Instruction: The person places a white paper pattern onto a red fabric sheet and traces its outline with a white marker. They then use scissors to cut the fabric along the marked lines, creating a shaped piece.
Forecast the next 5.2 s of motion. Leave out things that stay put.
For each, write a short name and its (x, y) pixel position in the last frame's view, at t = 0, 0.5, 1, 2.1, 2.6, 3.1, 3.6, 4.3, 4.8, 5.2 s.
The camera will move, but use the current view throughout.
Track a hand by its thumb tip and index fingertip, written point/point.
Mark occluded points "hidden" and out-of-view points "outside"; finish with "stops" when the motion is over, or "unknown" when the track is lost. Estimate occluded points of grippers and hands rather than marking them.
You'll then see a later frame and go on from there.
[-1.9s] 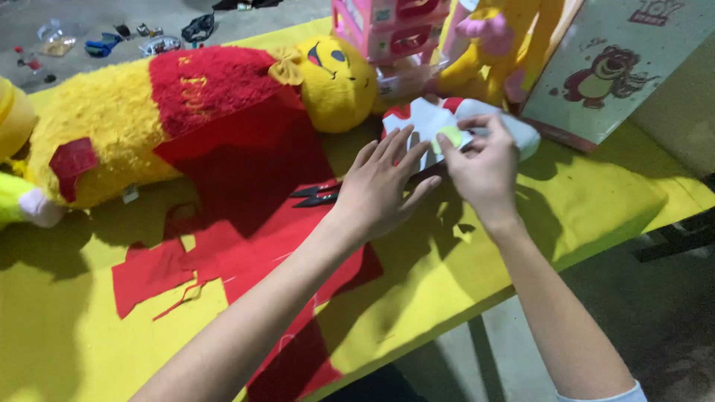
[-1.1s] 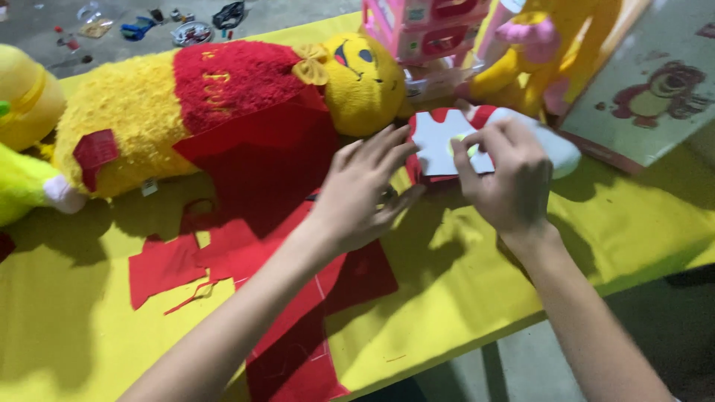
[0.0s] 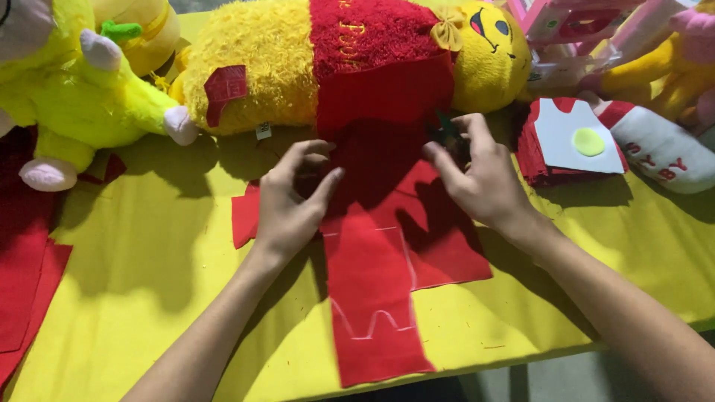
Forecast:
red fabric sheet with chalk outline: (380, 207) (370, 189) (353, 167) (366, 182) (369, 200) (375, 198) (383, 182) (396, 184) stops
red and green thread snips: (449, 134) (439, 173) (447, 168) (416, 315) (399, 374) (452, 142) (465, 140) stops
left hand: (340, 175)/(331, 144) (330, 174)/(330, 136) (293, 157)/(307, 142) (334, 185)/(332, 147) (342, 182)/(321, 132) (405, 254)/(410, 191) (405, 269)/(418, 195) (429, 258)/(420, 196) (558, 182)/(570, 151) (564, 173)/(557, 162)
right hand: (431, 150)/(449, 130) (419, 186)/(417, 170) (426, 163)/(436, 178) (403, 310)/(380, 288) (378, 368)/(384, 352) (426, 142)/(437, 153) (450, 148)/(452, 147) (461, 138)/(477, 143) (575, 130)/(583, 122) (596, 134)/(600, 124)

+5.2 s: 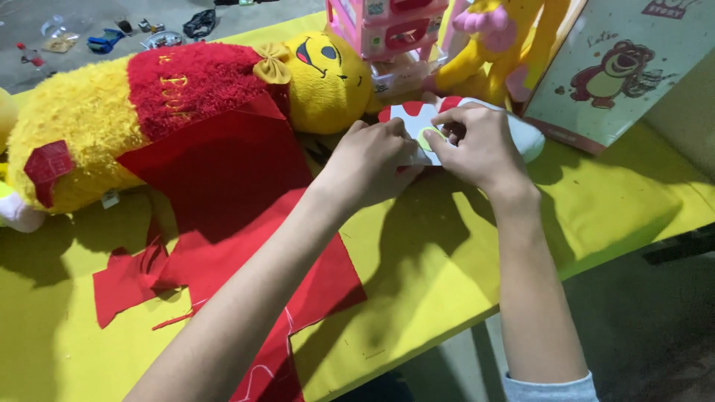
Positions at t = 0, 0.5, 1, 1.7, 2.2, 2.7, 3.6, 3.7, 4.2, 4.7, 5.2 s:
white paper pattern: (418, 128) (413, 129) (403, 127) (254, 249) (289, 244) (296, 263) (299, 258) (299, 259) (289, 255) (292, 238) (290, 257)
round yellow-green tailor's chalk: (429, 138) (432, 138) (480, 85) hidden hidden hidden (338, 209) (339, 211) hidden hidden hidden
left hand: (416, 172)/(411, 163) (397, 166)/(407, 150) (373, 121)/(394, 122) (266, 200)/(274, 183) (280, 259)/(285, 229) (278, 262)/(285, 247) (286, 274)/(282, 231) (286, 273)/(283, 228) (271, 228)/(260, 210) (274, 245)/(281, 223) (279, 246)/(291, 236)
right hand: (430, 132)/(433, 122) (428, 148)/(431, 131) (466, 68)/(482, 81) (283, 232)/(291, 238) (313, 236)/(342, 237) (316, 263)/(302, 226) (317, 262)/(319, 213) (317, 262)/(318, 211) (303, 270)/(275, 229) (304, 237)/(294, 192) (307, 276)/(285, 228)

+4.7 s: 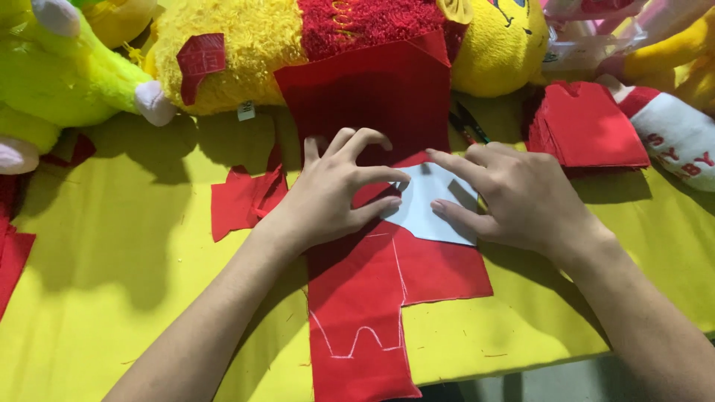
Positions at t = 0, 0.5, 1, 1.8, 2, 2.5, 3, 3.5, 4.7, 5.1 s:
white paper pattern: (427, 203) (426, 223) (429, 237) (430, 245) (431, 243) (434, 243) (434, 244) (437, 242) (429, 214) (424, 202)
left hand: (399, 206)/(408, 183) (408, 208)/(417, 200) (411, 230)/(420, 213) (405, 265)/(411, 218) (409, 272)/(430, 205) (409, 270)/(431, 215) (409, 263)/(425, 217) (406, 265)/(422, 213) (404, 223)/(413, 183) (405, 221)/(409, 172)
right hand: (434, 206)/(431, 153) (429, 248)/(418, 190) (430, 282)/(445, 217) (435, 292)/(422, 215) (436, 279)/(430, 215) (441, 250)/(441, 209) (437, 263)/(434, 201) (431, 249)/(430, 197) (421, 219)/(435, 164) (444, 166)/(447, 158)

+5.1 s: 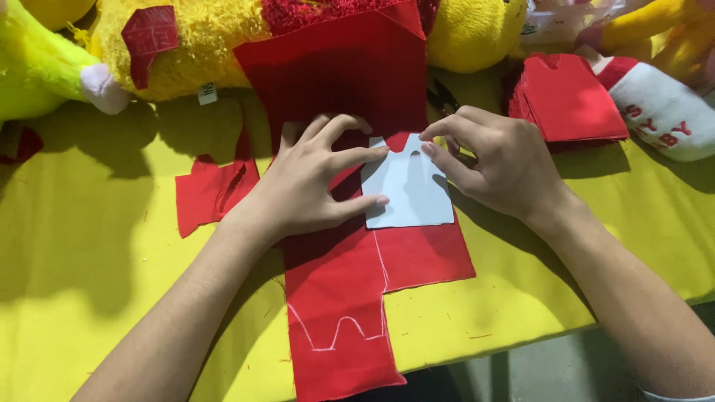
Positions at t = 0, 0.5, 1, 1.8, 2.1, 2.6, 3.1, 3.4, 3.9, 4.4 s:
white paper pattern: (406, 186) (405, 190) (400, 181) (398, 175) (398, 175) (400, 177) (401, 177) (400, 177) stops
right hand: (425, 147)/(428, 139) (427, 150)/(429, 145) (408, 199)/(394, 160) (408, 186)/(396, 154) (408, 187)/(396, 156) (424, 165)/(404, 149) (453, 130)/(429, 129) (430, 161)/(414, 148) (411, 187)/(396, 157) (411, 188)/(397, 160)

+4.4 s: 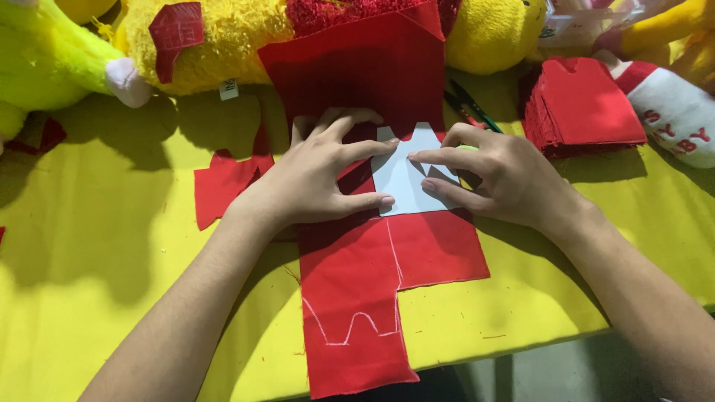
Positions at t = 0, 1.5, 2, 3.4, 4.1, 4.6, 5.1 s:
white paper pattern: (411, 174) (413, 173) (416, 173) (410, 160) (417, 174) (415, 169) (539, 76)
round yellow-green tailor's chalk: (467, 147) (444, 206) (469, 200) (394, 213) (464, 137) (456, 135) (455, 133)
left hand: (393, 207)/(397, 149) (392, 208)/(395, 154) (393, 208)/(396, 153) (388, 203)/(394, 156) (394, 202)/(399, 144) (395, 201)/(405, 124) (405, 174)/(411, 98)
right hand: (426, 187)/(413, 159) (439, 216)/(439, 212) (459, 211)/(471, 208) (387, 224)/(393, 214) (462, 139)/(466, 135) (427, 162)/(441, 111) (567, 44)/outside

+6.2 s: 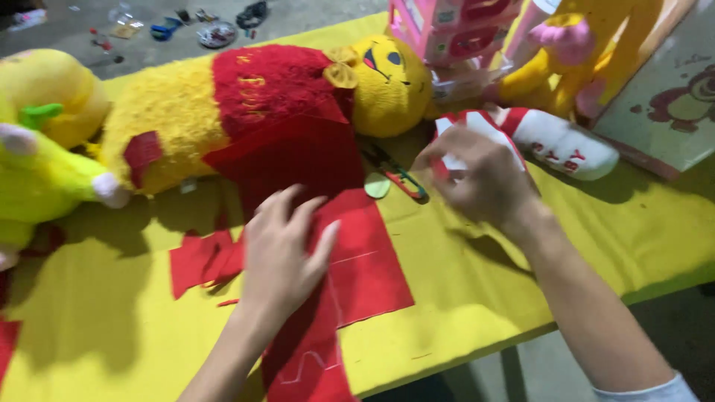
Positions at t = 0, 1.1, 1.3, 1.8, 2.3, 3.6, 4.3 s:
red fabric sheet with chalk outline: (330, 229) (304, 254) (302, 253) (302, 259) (303, 255) (281, 264) (329, 334)
red and green thread snips: (397, 173) (360, 218) (361, 214) (362, 214) (359, 218) (329, 170) (297, 162)
left hand: (333, 228)/(322, 200) (263, 260)/(260, 248) (260, 261)/(257, 250) (269, 274)/(228, 215) (282, 286)/(271, 242) (310, 395)/(295, 333) (284, 322)/(306, 301)
right hand: (427, 163)/(418, 163) (367, 222)/(369, 215) (365, 223)/(372, 223) (365, 222)/(371, 223) (364, 226)/(371, 224) (322, 214)/(328, 199) (312, 221)/(328, 186)

